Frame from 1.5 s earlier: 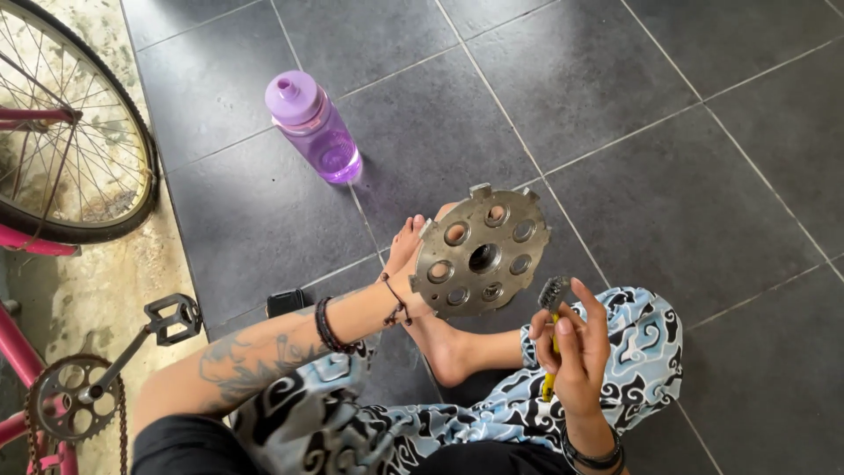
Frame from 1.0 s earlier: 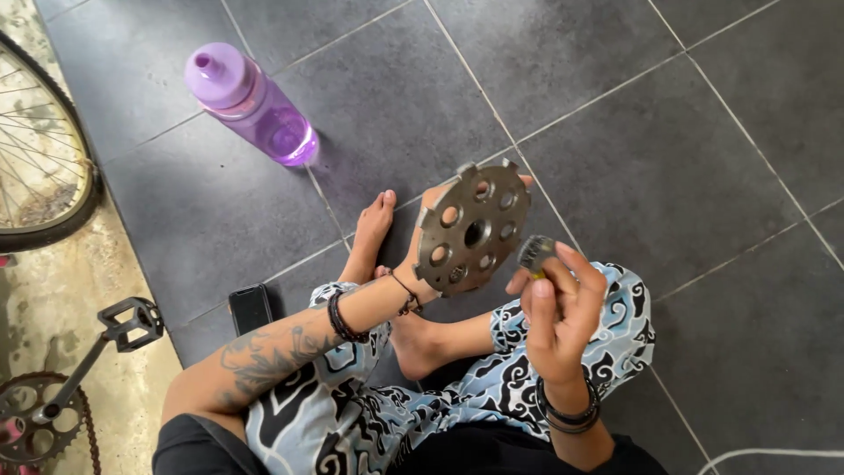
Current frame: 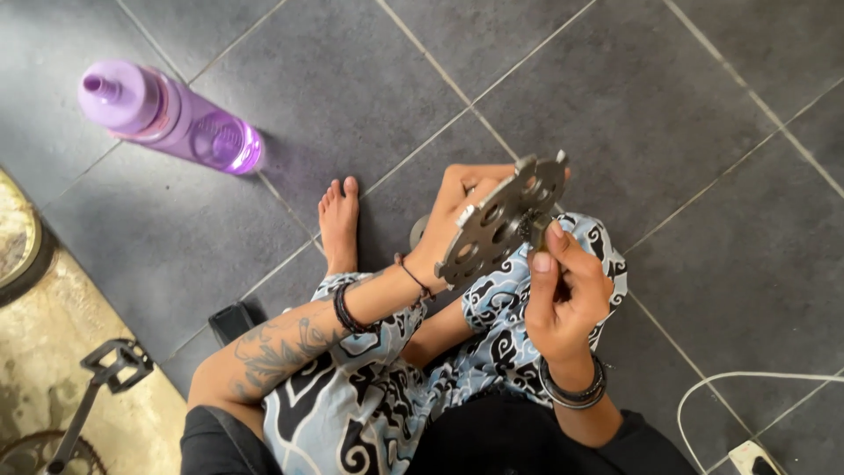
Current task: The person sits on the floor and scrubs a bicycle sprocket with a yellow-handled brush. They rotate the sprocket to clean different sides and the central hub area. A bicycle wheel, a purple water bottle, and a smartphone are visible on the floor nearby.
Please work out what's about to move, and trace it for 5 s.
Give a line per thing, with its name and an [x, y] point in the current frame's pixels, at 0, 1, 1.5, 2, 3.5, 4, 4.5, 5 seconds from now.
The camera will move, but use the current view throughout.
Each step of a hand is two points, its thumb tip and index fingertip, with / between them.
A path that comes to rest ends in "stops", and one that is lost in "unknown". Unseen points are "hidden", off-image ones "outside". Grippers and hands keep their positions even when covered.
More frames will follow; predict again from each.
round metal sprocket plate with holes: [505, 222] [461, 205] [461, 204] [434, 190] [445, 194] [449, 200] [471, 200] [460, 204]
yellow-handled brush: [539, 245] [489, 267] [493, 246] [459, 279] [461, 258] [446, 282] [472, 220] [452, 270]
left hand: [527, 174]/[516, 237] [482, 186]/[476, 210] [461, 174]/[468, 219] [431, 155]/[450, 196] [429, 158]/[449, 197] [439, 164]/[469, 191] [458, 171]/[488, 158] [442, 172]/[478, 153]
right hand: [550, 257]/[554, 231] [500, 280]/[491, 257] [503, 256]/[502, 228] [468, 292]/[460, 269] [467, 273]/[458, 248] [450, 285]/[444, 264] [484, 237]/[483, 204] [460, 279]/[454, 258]

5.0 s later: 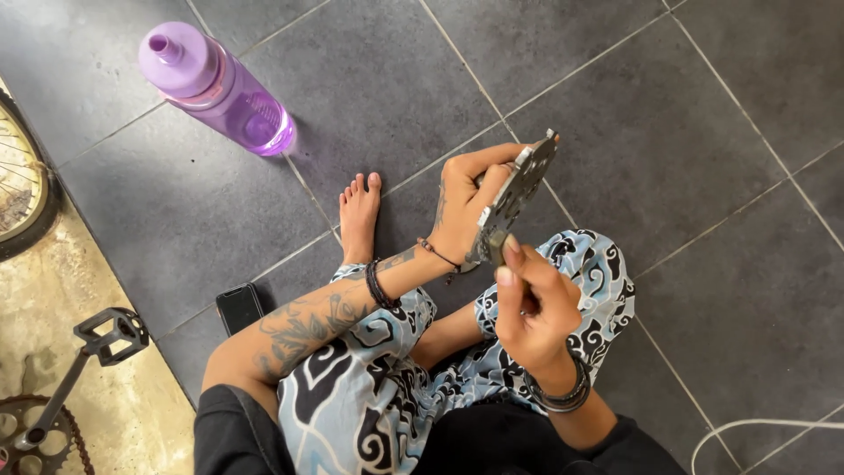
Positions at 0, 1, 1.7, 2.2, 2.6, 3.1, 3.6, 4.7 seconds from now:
round metal sprocket plate with holes: [517, 195] [515, 196] [525, 215] [522, 215] [517, 217] [516, 220] [517, 229] [516, 231]
yellow-handled brush: [501, 259] [527, 230] [556, 217] [564, 210] [530, 244] [529, 236] [555, 229] [555, 223]
left hand: [504, 162]/[541, 148] [514, 166]/[546, 172] [523, 180]/[566, 172] [511, 184]/[559, 169] [506, 189]/[553, 172] [506, 180]/[564, 173] [505, 195]/[564, 178] [505, 182]/[562, 175]
right hand: [508, 268]/[505, 246] [531, 241]/[535, 216] [561, 229]/[579, 201] [570, 231]/[576, 208] [533, 254]/[533, 234] [537, 251]/[541, 230] [562, 245]/[568, 217] [560, 241]/[571, 210]

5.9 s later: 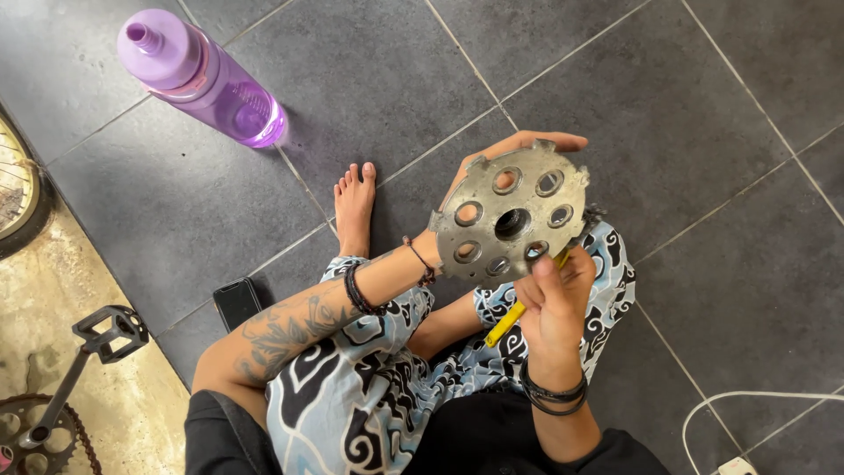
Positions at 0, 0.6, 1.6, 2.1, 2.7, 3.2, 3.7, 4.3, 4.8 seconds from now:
round metal sprocket plate with holes: [512, 215] [519, 210] [507, 221] [515, 229] [515, 234] [508, 227] [509, 230] [513, 214] [512, 221]
yellow-handled brush: [538, 288] [555, 279] [587, 268] [597, 211] [603, 214] [600, 221] [560, 231] [519, 235] [601, 204]
left hand: [555, 195]/[572, 124] [538, 196]/[561, 171] [523, 211]/[506, 211] [528, 215]/[500, 221] [525, 214]/[497, 225] [525, 203]/[479, 224] [528, 212]/[492, 227] [531, 209]/[493, 222] [525, 199]/[511, 205]
right hand: [547, 262]/[541, 250] [555, 256]/[563, 229] [566, 257]/[578, 222] [592, 216]/[610, 199] [598, 219]/[596, 222] [577, 202]/[581, 210] [543, 215]/[546, 228] [517, 225]/[518, 246] [583, 190]/[590, 187]

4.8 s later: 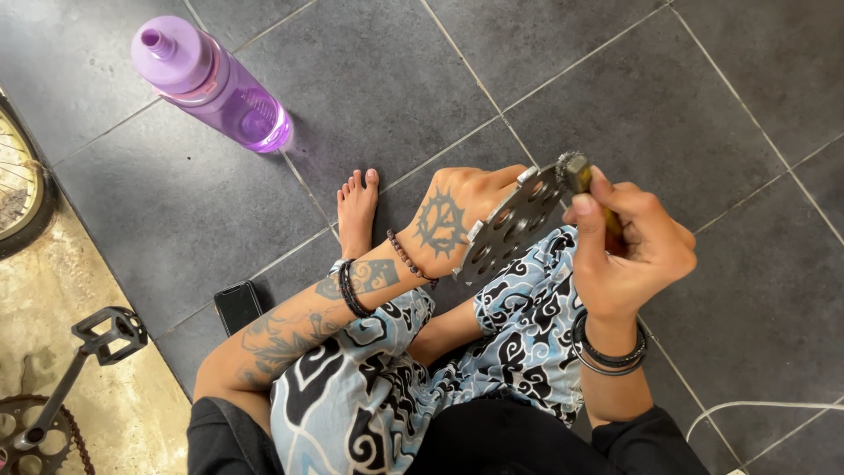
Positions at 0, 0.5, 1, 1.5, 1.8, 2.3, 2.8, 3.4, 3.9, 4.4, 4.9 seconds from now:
round metal sprocket plate with holes: [513, 224] [516, 232] [515, 242] [518, 244] [520, 245] [516, 247] [518, 250] [522, 255] [523, 245] stops
yellow-handled brush: [600, 207] [572, 222] [605, 208] [625, 208] [617, 211] [603, 219] [590, 234] [594, 239] [572, 242] [584, 235] [586, 223]
left hand: [525, 203]/[512, 209] [527, 209]/[520, 215] [523, 223]/[516, 228] [517, 224]/[508, 230] [517, 225]/[507, 236] [517, 227]/[504, 236] [524, 223]/[515, 237] [522, 226]/[513, 243] [541, 232]/[516, 240] [530, 229]/[520, 235] [538, 235]/[527, 235]
right hand: [583, 194]/[589, 191] [563, 213]/[571, 212] [582, 201]/[587, 216] [591, 200]/[588, 224] [588, 200]/[591, 216] [580, 209]/[584, 222] [570, 224]/[580, 240] [577, 231]/[592, 245] [562, 231]/[572, 241] [580, 218]/[586, 234] [571, 214]/[587, 221]

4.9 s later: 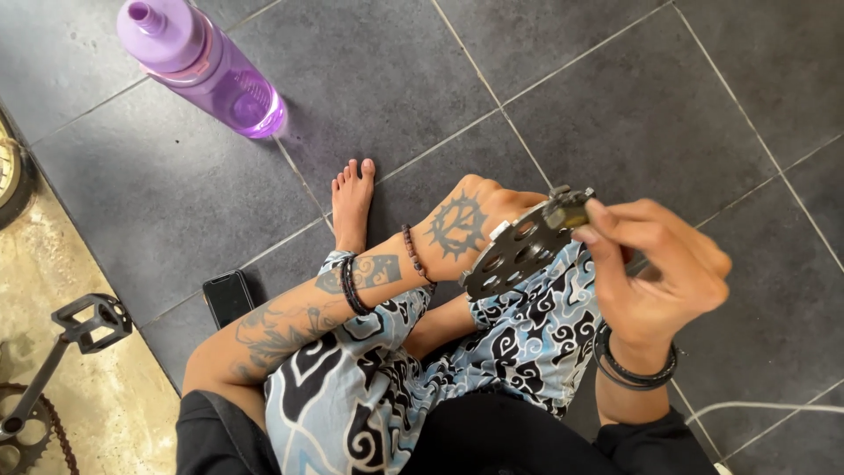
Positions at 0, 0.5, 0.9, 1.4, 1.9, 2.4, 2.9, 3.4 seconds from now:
round metal sprocket plate with holes: [527, 244] [517, 235] [523, 243] [516, 211] [515, 214] [513, 218] [512, 225] [513, 235]
yellow-handled brush: [593, 224] [561, 244] [560, 249] [542, 237] [561, 217] [527, 233] [537, 229] [547, 218]
left hand: [540, 234]/[529, 234] [536, 225]/[513, 225] [539, 233]/[528, 232] [533, 189]/[483, 223] [526, 201]/[494, 225] [526, 199]/[482, 229] [524, 203]/[473, 234] [512, 221]/[485, 236]
right hand: [578, 214]/[594, 222] [551, 236]/[566, 252] [543, 239]/[550, 253] [521, 221]/[525, 228] [542, 201]/[545, 205] [514, 220]/[519, 238] [516, 223]/[525, 239] [541, 211]/[546, 223]

